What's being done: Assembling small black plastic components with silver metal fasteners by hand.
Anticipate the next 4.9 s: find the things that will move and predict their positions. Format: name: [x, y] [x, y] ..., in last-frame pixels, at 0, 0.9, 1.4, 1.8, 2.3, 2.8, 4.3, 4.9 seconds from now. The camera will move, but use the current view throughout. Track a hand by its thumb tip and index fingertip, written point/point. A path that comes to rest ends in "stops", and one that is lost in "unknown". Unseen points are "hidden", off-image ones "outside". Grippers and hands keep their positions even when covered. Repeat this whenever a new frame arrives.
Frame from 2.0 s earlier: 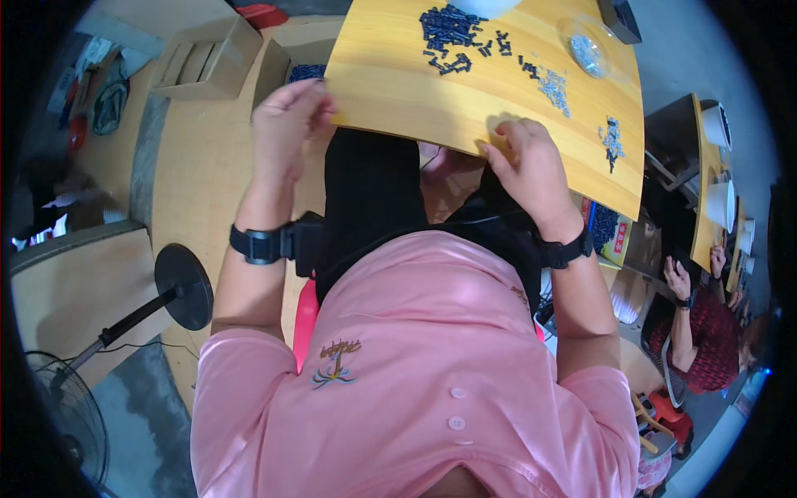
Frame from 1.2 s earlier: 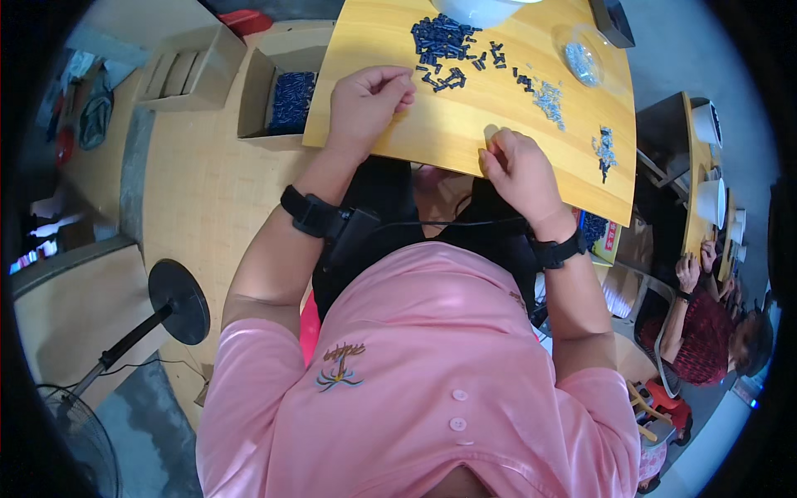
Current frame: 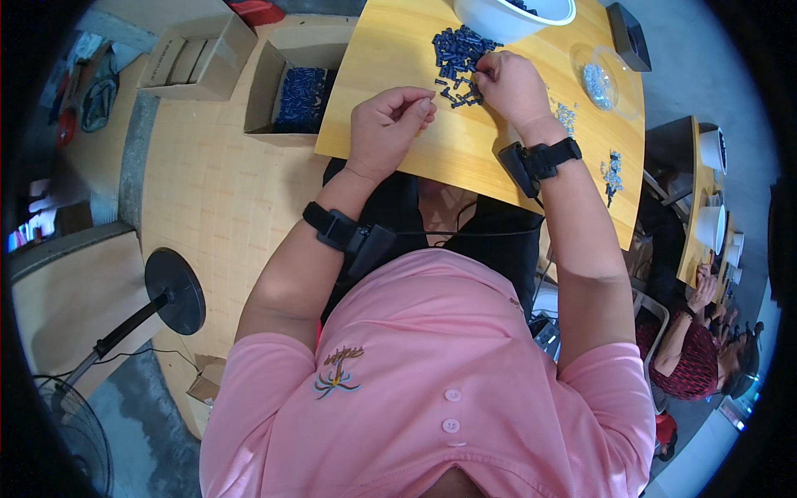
black plastic housing: [477, 71] [489, 135] [509, 154] [508, 160] [506, 168] [512, 161] [469, 135] [470, 134]
left hand: [426, 103]/[431, 96] [480, 127]/[481, 125] [500, 158]/[503, 148] [504, 165]/[505, 157] [505, 155]/[502, 162] [501, 163]/[503, 165] [465, 137]/[466, 135] [466, 138]/[466, 133]
right hand: [483, 74]/[483, 71] [500, 146]/[504, 137] [520, 167]/[525, 160] [518, 182]/[524, 167] [512, 180]/[519, 164] [522, 171]/[524, 158] [568, 140]/[568, 137] [561, 150]/[560, 147]

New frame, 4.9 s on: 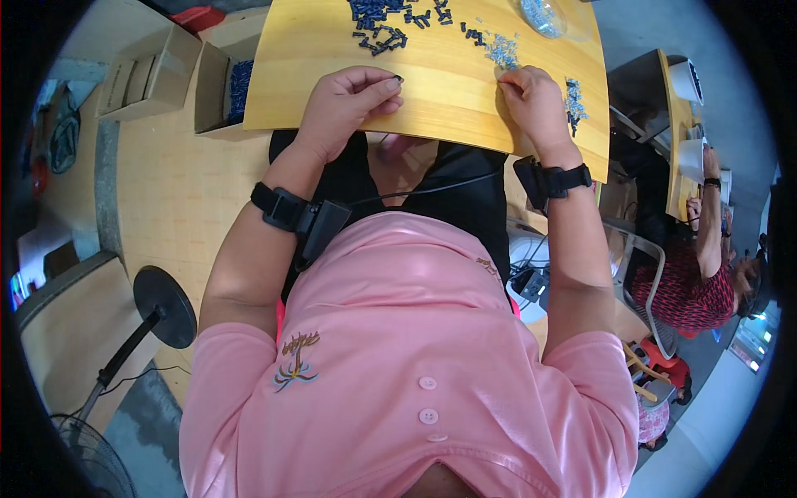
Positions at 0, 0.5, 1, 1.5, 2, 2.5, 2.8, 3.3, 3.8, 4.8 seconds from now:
black plastic housing: [398, 78] [406, 84] [421, 93] [422, 94] [428, 95] [423, 94] [411, 88] [391, 79] [387, 77] [382, 75]
silver metal fastener: [499, 80] [470, 72] [424, 91] [425, 94] [432, 93] hidden hidden hidden hidden hidden
left hand: [393, 83]/[396, 80] [401, 90]/[404, 85] [416, 103]/[421, 97] [420, 104]/[421, 101] [425, 104]/[426, 98] [422, 104]/[422, 98] [407, 104]/[411, 100] [387, 83]/[389, 82] [383, 81]/[385, 81] [379, 80]/[382, 80]
right hand: [508, 82]/[508, 81] [474, 77]/[472, 72] [431, 87]/[427, 81] [431, 91]/[430, 86] [440, 91]/[437, 86] [433, 105]/[433, 94] [418, 121]/[414, 94] [490, 62]/[492, 56] [484, 44]/[483, 42] [493, 44]/[491, 39]

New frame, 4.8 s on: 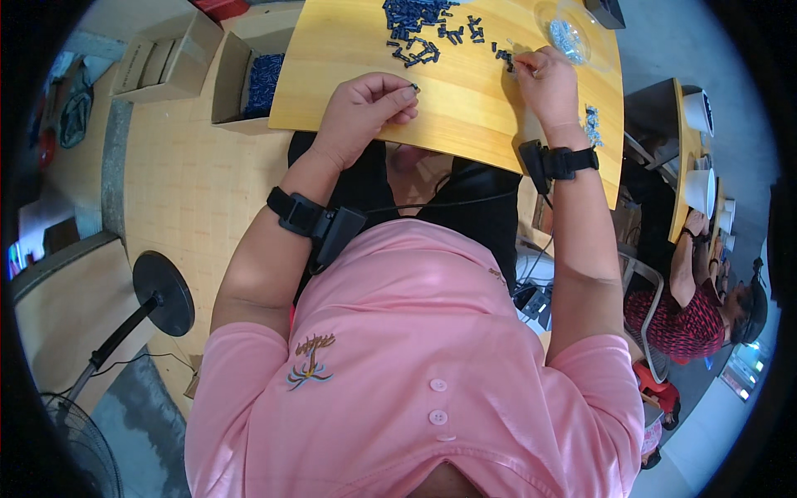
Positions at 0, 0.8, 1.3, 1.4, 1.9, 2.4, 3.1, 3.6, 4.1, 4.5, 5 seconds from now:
black plastic housing: [413, 87] [415, 88] [424, 93] [426, 95] [464, 106] [466, 105] [469, 104] [473, 105] [480, 109] [482, 104] [487, 110]
small black pin: hidden [498, 64] [483, 79] [464, 87] [470, 102] [470, 99] [474, 99] [479, 99] hidden hidden hidden
left hand: [410, 92]/[412, 92] [410, 91]/[412, 91] [419, 94]/[422, 94] [422, 98]/[424, 96] [456, 112]/[458, 107] [455, 112]/[460, 108] [460, 109]/[463, 108] [462, 111]/[465, 108] [474, 114]/[474, 114] [469, 111]/[473, 113] [480, 111]/[487, 115]
right hand: [520, 66]/[518, 61] [505, 67]/[505, 62] [486, 84]/[480, 76] [475, 90]/[468, 81] [478, 102]/[473, 89] [482, 101]/[478, 85] [480, 103]/[480, 88] [482, 106]/[485, 90] [487, 109]/[490, 97] [481, 118]/[487, 95] [475, 124]/[494, 99]

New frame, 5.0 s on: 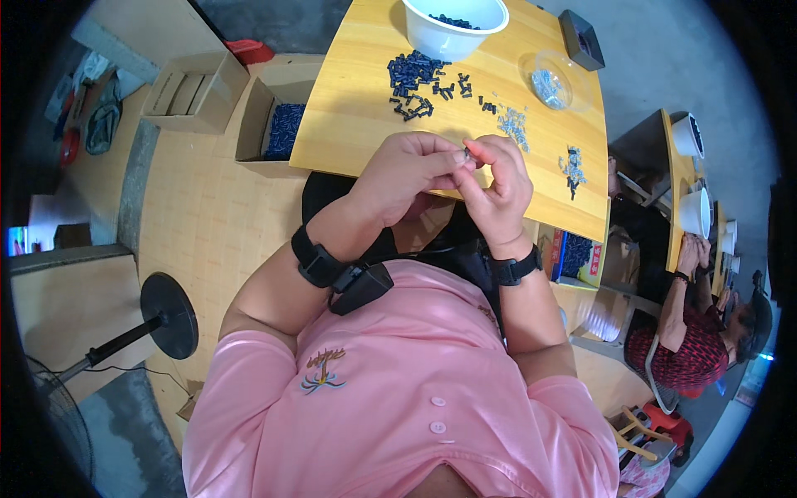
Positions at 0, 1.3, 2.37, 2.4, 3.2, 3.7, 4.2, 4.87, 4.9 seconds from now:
left hand: [460, 153]/[468, 157] [427, 191]/[424, 195] [264, 91]/[268, 91] [267, 92]/[271, 91] [388, 111]/[393, 105] stops
right hand: [458, 166]/[472, 143] [432, 206]/[448, 203] [461, 169]/[467, 156] [462, 169]/[468, 155] [451, 125]/[457, 119] [437, 83]/[437, 80] [439, 87]/[439, 85] [442, 94]/[447, 91] [442, 99]/[447, 97]

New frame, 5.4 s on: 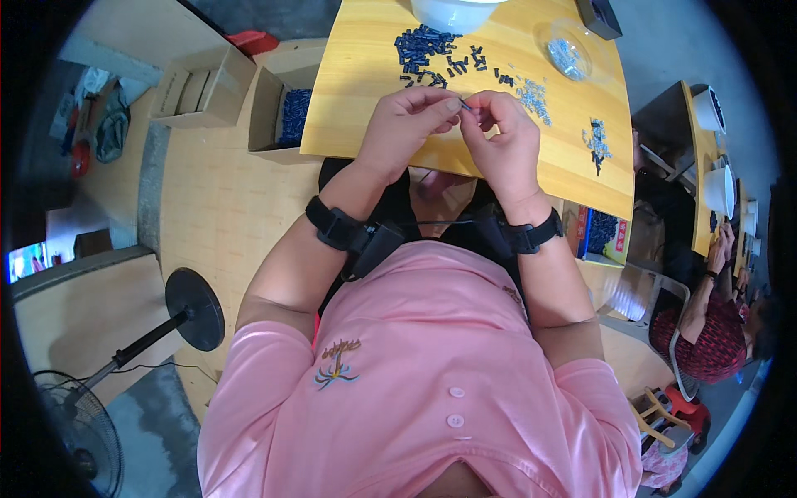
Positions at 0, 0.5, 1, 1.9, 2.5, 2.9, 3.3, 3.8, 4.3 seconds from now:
black plastic housing: [466, 106] [472, 114] [470, 124] [444, 118] [434, 116] [433, 112] [432, 111] [432, 110] [476, 128]
silver metal fastener: hidden hidden hidden hidden hidden [546, 125] [549, 136] [550, 135] [513, 122]
left hand: [449, 103]/[453, 96] [473, 123]/[479, 110] [465, 134]/[470, 111] [442, 121]/[445, 121] [427, 117]/[436, 117] [425, 112]/[436, 114] [424, 111]/[436, 112] [423, 109]/[436, 111] [471, 132]/[473, 131]
right hand: [466, 115]/[472, 106] [482, 130]/[482, 111] [476, 142]/[478, 121] [534, 149]/[538, 144] [570, 148]/[573, 146] [555, 130]/[556, 127] [556, 142]/[557, 138] [556, 138]/[557, 133] [519, 127]/[517, 122]

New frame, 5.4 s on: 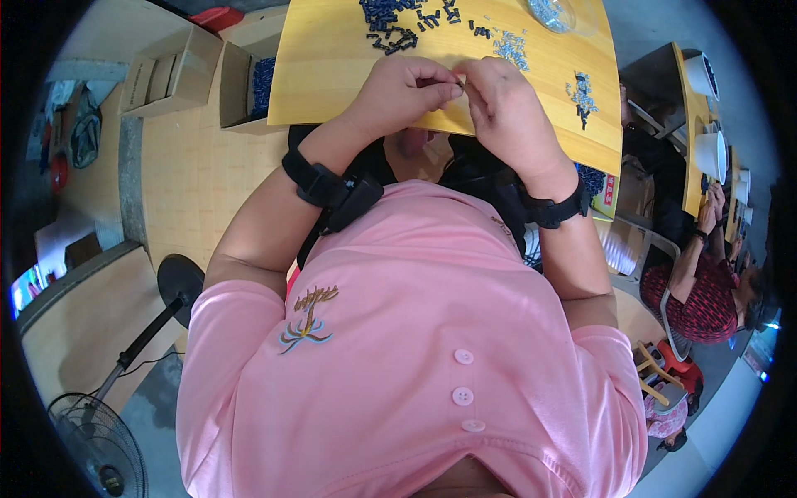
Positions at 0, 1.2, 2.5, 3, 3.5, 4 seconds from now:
black plastic housing: [461, 86] [412, 57] [443, 62] [453, 63] stops
small black pin: hidden [480, 26] [458, 44] [457, 57] [461, 59] [463, 59]
left hand: [454, 92]/[455, 86] [403, 55]/[412, 59] [438, 63]/[443, 64] [446, 68]/[451, 66] [451, 70]/[455, 69] [453, 68]/[455, 68]
right hand: [469, 93]/[466, 80] [481, 23]/[486, 21] [464, 41]/[463, 38] [462, 48]/[465, 50] [467, 50]/[471, 52] [468, 52]/[473, 54]

